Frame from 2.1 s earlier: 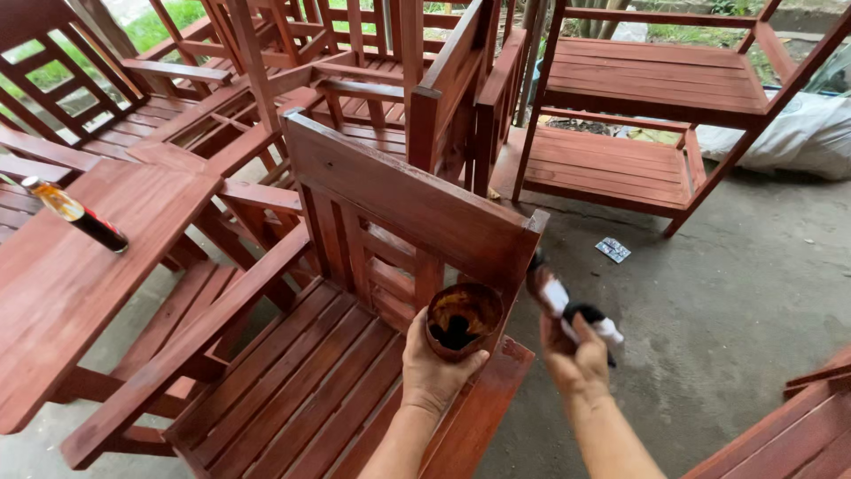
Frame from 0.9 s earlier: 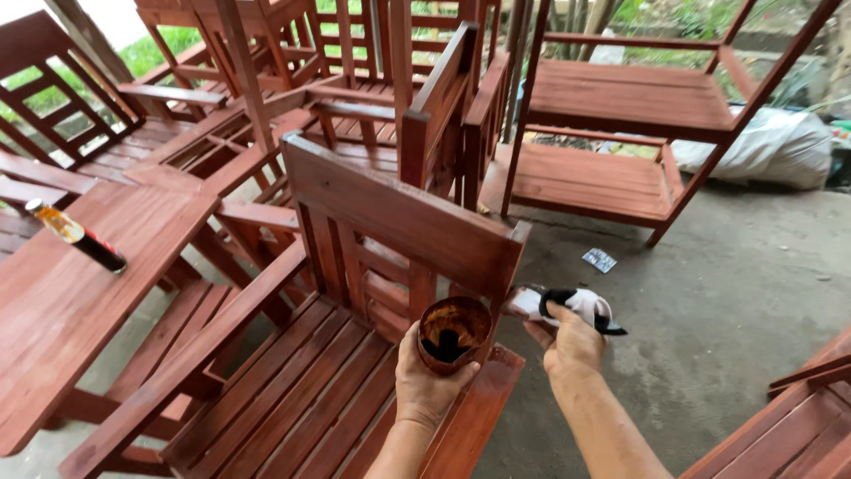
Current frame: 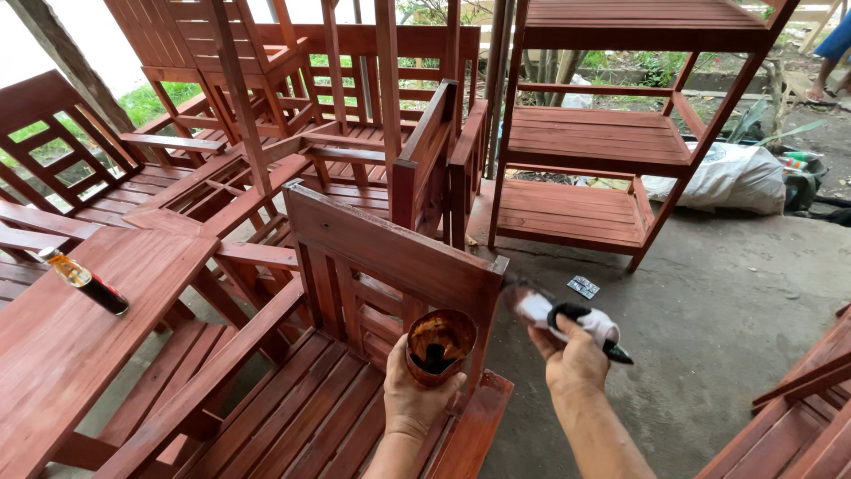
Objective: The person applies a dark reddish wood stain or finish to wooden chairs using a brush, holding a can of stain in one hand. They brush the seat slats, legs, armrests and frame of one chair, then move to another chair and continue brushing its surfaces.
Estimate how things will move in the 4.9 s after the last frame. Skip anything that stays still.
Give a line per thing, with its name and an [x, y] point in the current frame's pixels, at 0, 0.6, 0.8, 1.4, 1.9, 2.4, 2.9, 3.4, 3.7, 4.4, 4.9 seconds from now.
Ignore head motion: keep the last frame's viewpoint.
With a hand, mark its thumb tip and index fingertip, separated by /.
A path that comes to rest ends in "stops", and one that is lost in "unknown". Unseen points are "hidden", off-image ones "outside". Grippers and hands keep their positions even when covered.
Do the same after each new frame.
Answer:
small cup of dark wood stain: [439, 347] [442, 340] [437, 345] [432, 341] [433, 367] [427, 367] [429, 356] [430, 340] [418, 340] [403, 362] [380, 378]
cloth-wrapped paintbrush: [561, 321] [547, 366] [540, 370] [549, 319] [520, 373] [521, 421] [545, 354] [573, 285] [540, 260] [510, 337] [463, 404]
left hand: [463, 376]/[411, 331] [468, 366]/[416, 329] [464, 370]/[411, 332] [459, 367]/[408, 328] [461, 392]/[406, 356] [455, 392]/[399, 356] [458, 382]/[405, 341] [457, 365]/[403, 326] [446, 362]/[392, 329] [431, 385]/[375, 355] [410, 400]/[352, 371]
right hand: [561, 318]/[573, 315] [547, 364]/[549, 360] [539, 363]/[545, 358] [541, 317]/[564, 311] [516, 373]/[536, 366] [520, 417]/[538, 416] [539, 348]/[542, 345] [566, 284]/[582, 272] [531, 265]/[533, 253] [512, 343]/[504, 335] [477, 407]/[464, 403]

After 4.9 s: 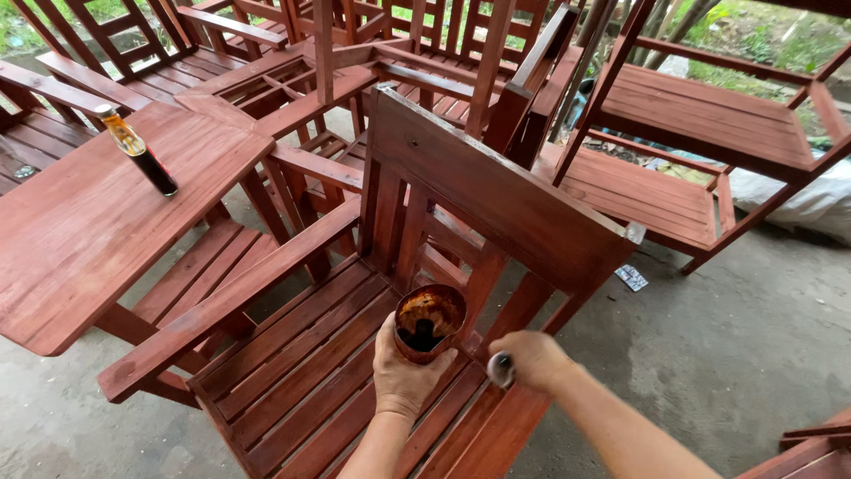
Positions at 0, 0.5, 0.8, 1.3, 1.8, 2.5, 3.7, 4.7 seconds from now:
small cup of dark wood stain: [428, 322] [417, 332] [408, 340] [428, 329] [445, 323] [461, 299] [444, 321] [419, 345]
cloth-wrapped paintbrush: [501, 367] [475, 392] [471, 394] [485, 385] [486, 400] [560, 339] [563, 368] [547, 378]
left hand: [456, 352]/[400, 309] [443, 354]/[394, 318] [434, 362]/[386, 327] [455, 353]/[404, 313] [475, 343]/[424, 307] [485, 331]/[434, 284] [471, 351]/[420, 304] [450, 372]/[386, 335]
right hand: [515, 374]/[502, 366] [489, 399]/[477, 394] [484, 399]/[475, 396] [501, 390]/[486, 377] [497, 398]/[489, 395] [559, 341]/[556, 332] [569, 376]/[564, 356] [550, 391]/[547, 377]

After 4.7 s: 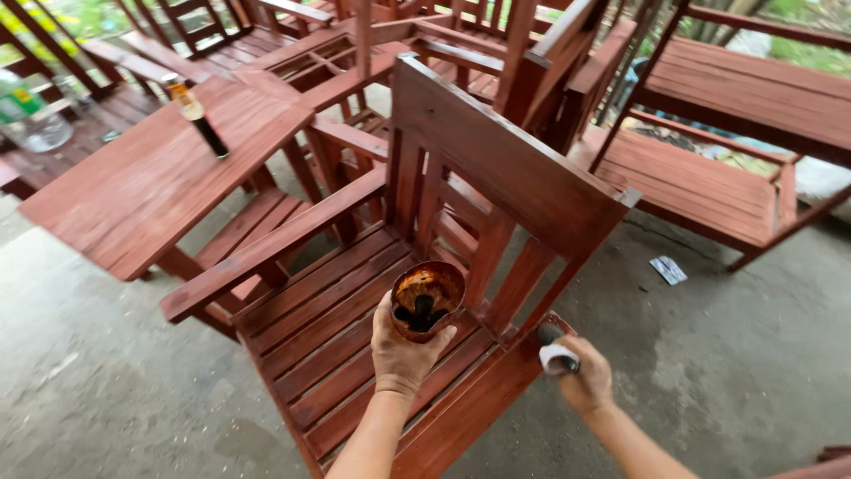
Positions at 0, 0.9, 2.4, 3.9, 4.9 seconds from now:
small cup of dark wood stain: [425, 301] [318, 378] [416, 343] [393, 474] [516, 469]
cloth-wrapped paintbrush: [555, 351] outside [578, 353] outside [548, 478]
left hand: [453, 328]/[396, 289] [352, 406]/[284, 375] [447, 364]/[387, 334] outside/[350, 457] outside/[502, 442]
right hand: [556, 363]/[554, 350] outside [577, 365]/[573, 347] outside outside

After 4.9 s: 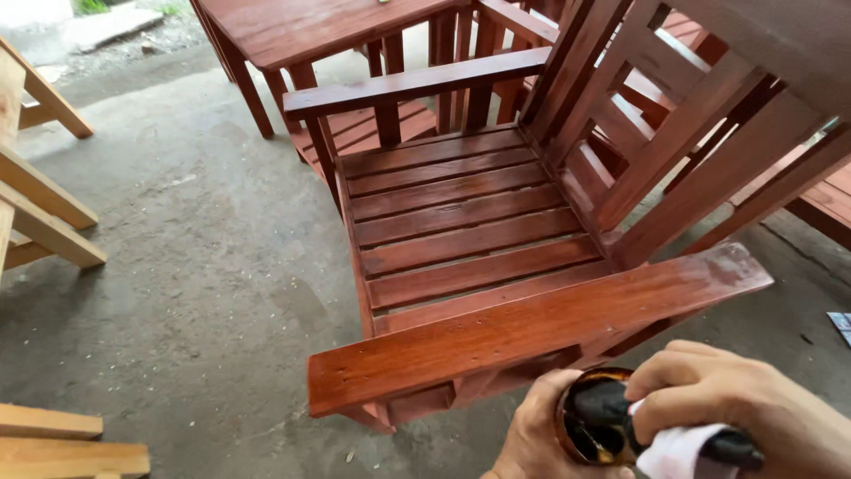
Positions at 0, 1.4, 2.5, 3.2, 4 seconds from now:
small cup of dark wood stain: [601, 416] [542, 385] [368, 383] [391, 377] [381, 384]
cloth-wrapped paintbrush: [658, 435] [644, 347] [418, 360] [440, 345] [385, 364]
left hand: [629, 476]/[592, 379] [551, 425]/[545, 349] [393, 411]/[351, 352] [426, 399]/[369, 369] [423, 401]/[364, 380]
right hand: outside/[649, 437] [664, 370]/[672, 354] [419, 370]/[430, 355] [442, 357]/[454, 344] [389, 372]/[390, 364]

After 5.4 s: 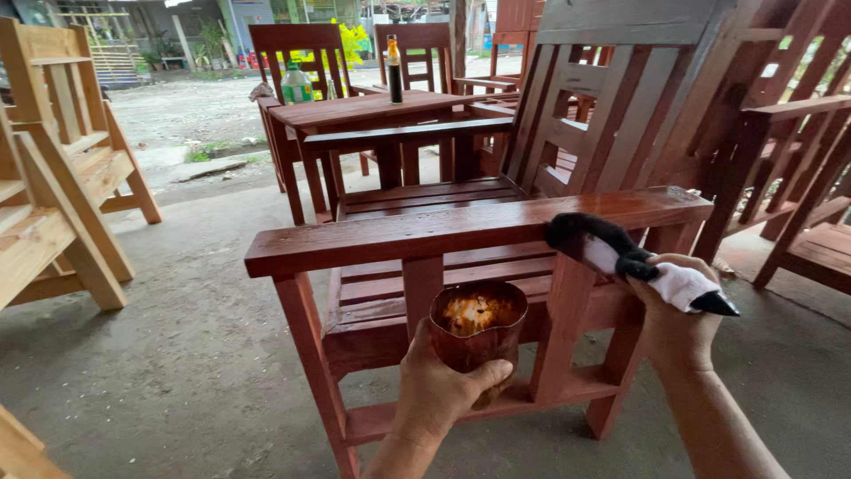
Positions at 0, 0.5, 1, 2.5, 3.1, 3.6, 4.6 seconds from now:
small cup of dark wood stain: [477, 330] [512, 325] [507, 324] [351, 388] [372, 348] [377, 340] [317, 395]
cloth-wrapped paintbrush: [636, 265] [735, 260] [749, 262] [334, 333] [455, 296] [640, 265] [392, 334]
left hand: [511, 364]/[462, 314] [540, 360]/[493, 317] [536, 358]/[486, 316] [393, 395]/[352, 366] [405, 370]/[354, 338] [408, 365]/[359, 337] [354, 419]/[293, 393]
right hand: [631, 275]/[651, 265] [731, 264]/[773, 256] [746, 267]/[788, 271] [321, 355]/[332, 334] [457, 309]/[460, 294] [638, 270]/[660, 266] [389, 347]/[392, 330]

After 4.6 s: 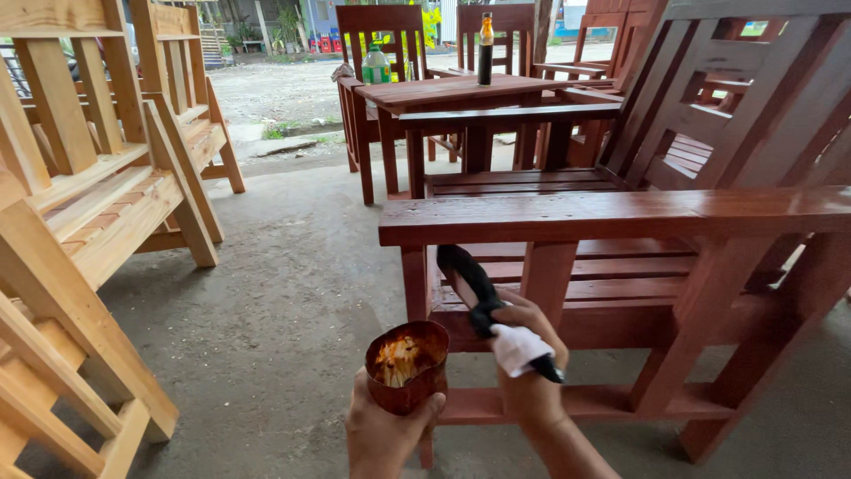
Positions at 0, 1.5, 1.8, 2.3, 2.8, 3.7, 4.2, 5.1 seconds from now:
small cup of dark wood stain: [406, 367] [391, 360] [394, 358] [394, 355] [392, 356] [385, 360] [380, 362] [380, 366]
cloth-wrapped paintbrush: [492, 317] [503, 287] [504, 311] [513, 307] [502, 297] [501, 290] [506, 297] [486, 386]
left hand: [441, 396]/[382, 362] [424, 386]/[355, 357] [424, 386]/[359, 354] [426, 382]/[358, 350] [423, 383]/[358, 352] [420, 386]/[349, 357] [415, 385]/[344, 357] [413, 392]/[347, 367]
right hand: [487, 330]/[493, 313] [509, 287]/[501, 283] [502, 310]/[507, 300] [510, 313]/[513, 301] [490, 306]/[502, 292] [511, 287]/[504, 286] [508, 298]/[506, 291] [491, 406]/[503, 396]

